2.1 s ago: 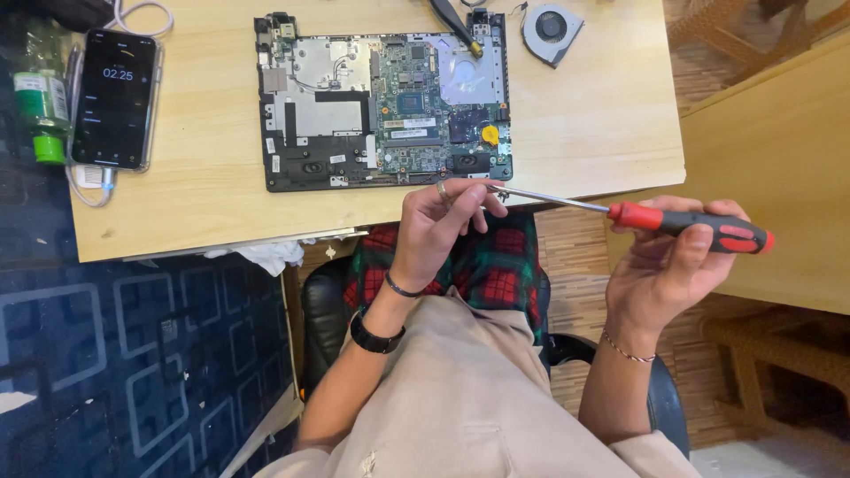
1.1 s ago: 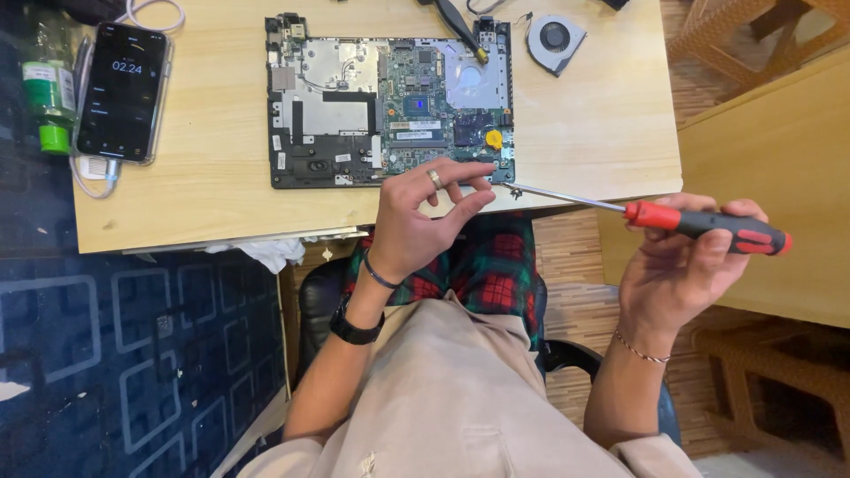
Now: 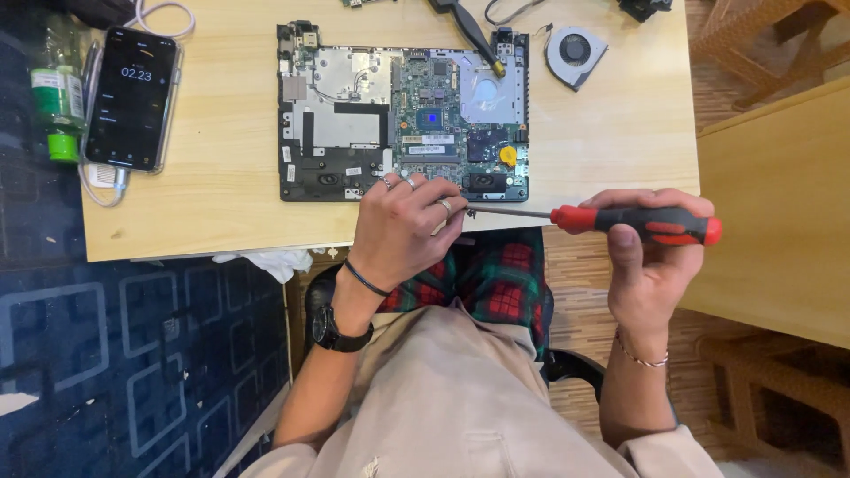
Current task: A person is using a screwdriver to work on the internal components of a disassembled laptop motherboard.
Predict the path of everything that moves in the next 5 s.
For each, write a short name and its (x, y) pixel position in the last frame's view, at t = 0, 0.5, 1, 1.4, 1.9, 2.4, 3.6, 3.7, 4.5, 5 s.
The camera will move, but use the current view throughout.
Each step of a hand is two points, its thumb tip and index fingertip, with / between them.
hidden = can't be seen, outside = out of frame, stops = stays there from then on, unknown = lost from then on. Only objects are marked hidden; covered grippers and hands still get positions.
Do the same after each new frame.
red and black screwdriver: (598, 220) (565, 54) (552, 51) (546, 53) (546, 52) (596, 53) (570, 62) (568, 61) (567, 57) (670, 105)
left hand: (459, 201)/(459, 209) (428, 168)/(396, 110) (418, 173)/(406, 141) (416, 173)/(406, 142) (416, 174)/(405, 141) (416, 174)/(406, 141) (416, 175)/(407, 143) (416, 174)/(407, 143) (416, 175)/(405, 145) (482, 151)/(477, 151)
right hand: (623, 225)/(648, 204) (572, 36)/(602, 16) (552, 21)/(571, 12) (542, 23)/(566, 6) (556, 20)/outside (634, 18)/outside (593, 21)/(605, 11) (590, 20)/(605, 11) (589, 13)/(603, 5) (729, 70)/(749, 44)

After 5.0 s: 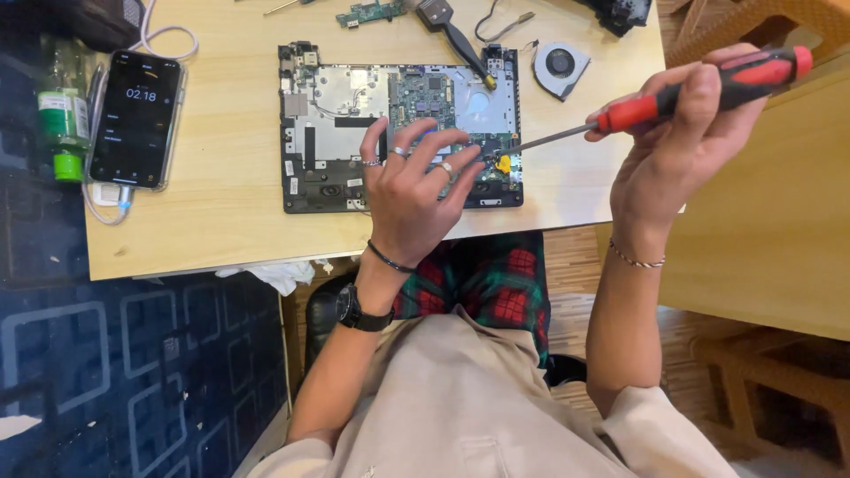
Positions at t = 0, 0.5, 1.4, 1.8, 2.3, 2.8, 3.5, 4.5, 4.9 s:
red and black screwdriver: (653, 108) (681, 145) (645, 209) (688, 189) (645, 176) (635, 173) (622, 167) (636, 198) (633, 195)
left hand: (480, 156)/(475, 156) (500, 179)/(496, 184) (497, 209)/(498, 210) (512, 210)/(507, 158) (494, 204)/(505, 169) (494, 205)/(504, 171) (494, 204)/(504, 168) (487, 195)/(486, 195) (485, 195)/(485, 195)
right hand: (704, 73)/(721, 50) (740, 117)/(742, 102) (683, 215)/(690, 185) (733, 184)/(741, 168) (673, 170)/(690, 157) (659, 166)/(678, 153) (644, 157)/(662, 144) (677, 192)/(680, 178) (675, 190)/(674, 176)

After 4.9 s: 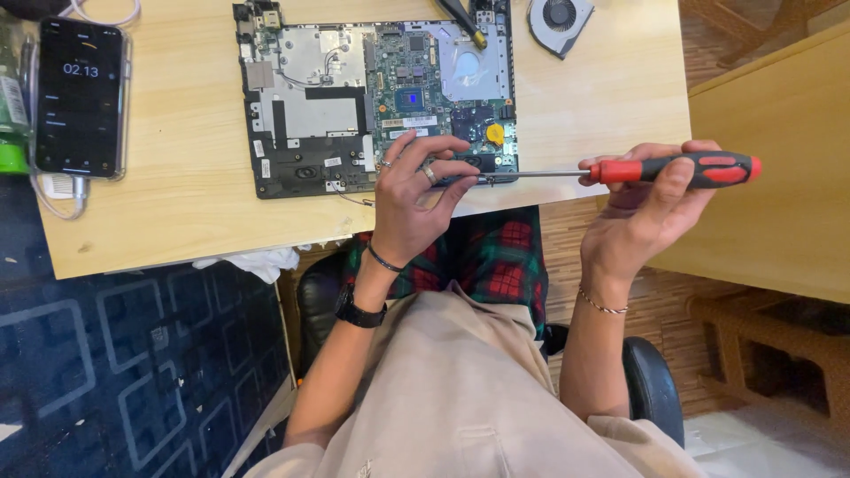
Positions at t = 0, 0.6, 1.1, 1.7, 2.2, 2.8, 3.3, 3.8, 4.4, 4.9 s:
red and black screwdriver: (637, 170) (626, 167) (619, 168) (632, 154) (651, 136) (630, 136) (617, 150) (587, 121) (581, 94) (577, 102)
left hand: (474, 174)/(474, 174) (465, 169)/(465, 169) (469, 167)/(468, 168) (483, 181)/(467, 152) (476, 177)/(470, 151) (475, 174)/(475, 156) (475, 175)/(475, 159) (479, 169)/(481, 157) (532, 150)/(532, 130) (525, 144)/(530, 146)
right hand: (685, 165)/(685, 147) (671, 162)/(674, 144) (548, 166)/(551, 160) (570, 154)/(567, 150) (586, 146)/(584, 138) (564, 147)/(561, 142) (552, 156)/(549, 154) (526, 141)/(538, 142) (516, 134)/(553, 126) (614, 109)/(680, 16)

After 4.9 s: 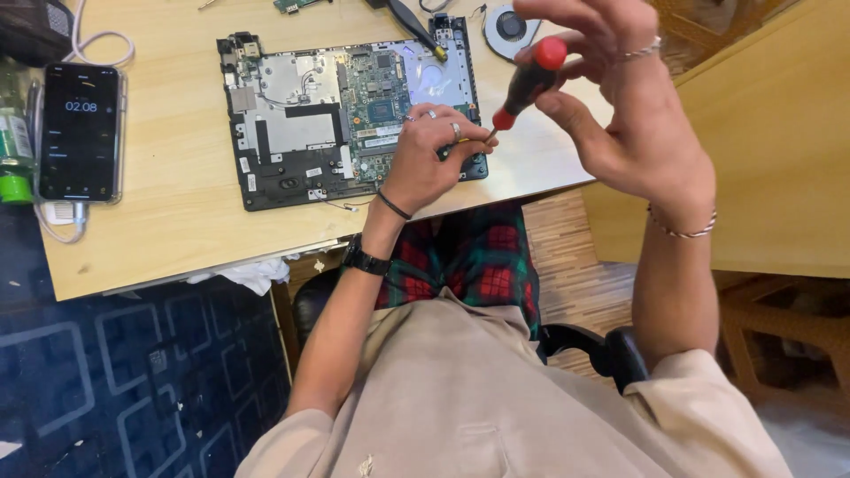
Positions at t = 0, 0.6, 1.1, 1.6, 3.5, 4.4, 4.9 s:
red and black screwdriver: (521, 93) (508, 107) (511, 116) (496, 117) (502, 115) (496, 143) (495, 147)
left hand: (489, 142)/(493, 143) (491, 149)/(491, 153) (502, 158)/(493, 136) (487, 148)/(489, 162) (492, 150)/(499, 160) (476, 151)/(487, 154) (481, 153)/(487, 157)
right hand: (543, 89)/(570, 0) (478, 132)/(482, 68) (516, 119)/(526, 93) (486, 141)/(478, 71) (529, 110)/(506, 94) (479, 152)/(526, 114) (501, 146)/(528, 124)

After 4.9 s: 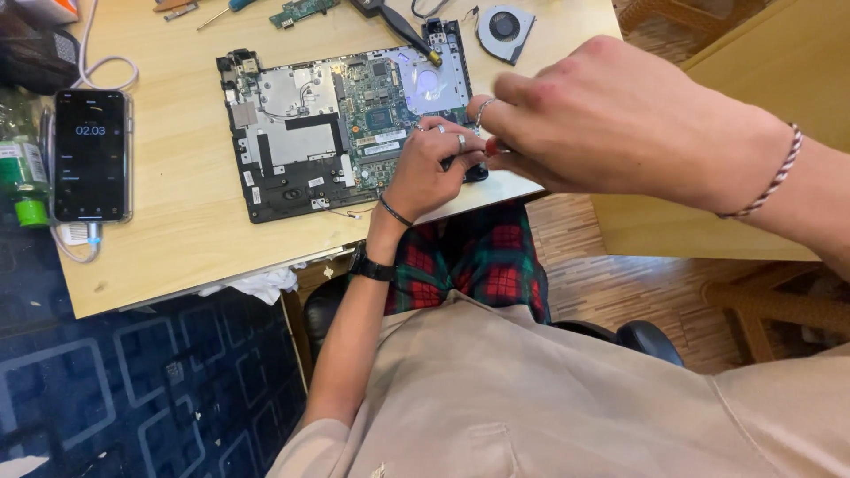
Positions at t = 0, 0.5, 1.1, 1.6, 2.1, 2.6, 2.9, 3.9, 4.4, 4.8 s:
red and black screwdriver: (495, 143) (504, 111) (515, 100) (505, 118) (510, 115) (512, 127) (512, 118) (619, 239) (559, 251) (537, 247)
left hand: (483, 151)/(489, 154) (493, 151)/(497, 150) (491, 141)/(502, 159) (496, 146)/(505, 157) (493, 143)/(506, 159) (492, 145)/(503, 159) (501, 150)/(509, 155) (497, 189)/(496, 179) (446, 205)/(451, 197) (427, 207)/(434, 206)
right hand: (501, 142)/(526, 119) (526, 111)/(527, 85) (551, 121)/(527, 82) (551, 118)/(516, 99) (547, 120)/(511, 107) (545, 131)/(516, 134) (562, 136)/(516, 126) (636, 263)/(661, 291) (590, 263)/(593, 300) (567, 256)/(566, 295)

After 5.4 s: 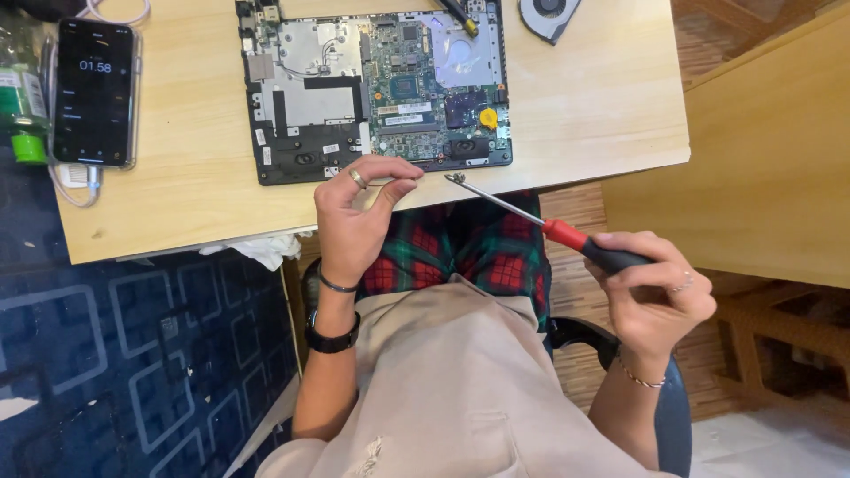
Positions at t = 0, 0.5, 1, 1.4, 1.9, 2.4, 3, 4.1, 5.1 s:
red and black screwdriver: (576, 240) (580, 261) (582, 260) (588, 259) (592, 263) (553, 246) (594, 163) (508, 113) (460, 99)
left hand: (414, 176)/(417, 178) (423, 192)/(433, 195) (428, 198)/(434, 199) (435, 199)/(441, 202) (443, 205)/(447, 207) (416, 198)/(415, 200) (408, 172)/(423, 158) (409, 170)/(423, 158) (452, 133)/(451, 137)
right hand: (596, 257)/(613, 288) (593, 283)/(629, 308) (595, 285)/(632, 304) (601, 287)/(641, 304) (601, 290)/(648, 304) (582, 265)/(609, 254) (617, 154)/(650, 132) (499, 94)/(529, 94) (449, 126)/(441, 73)

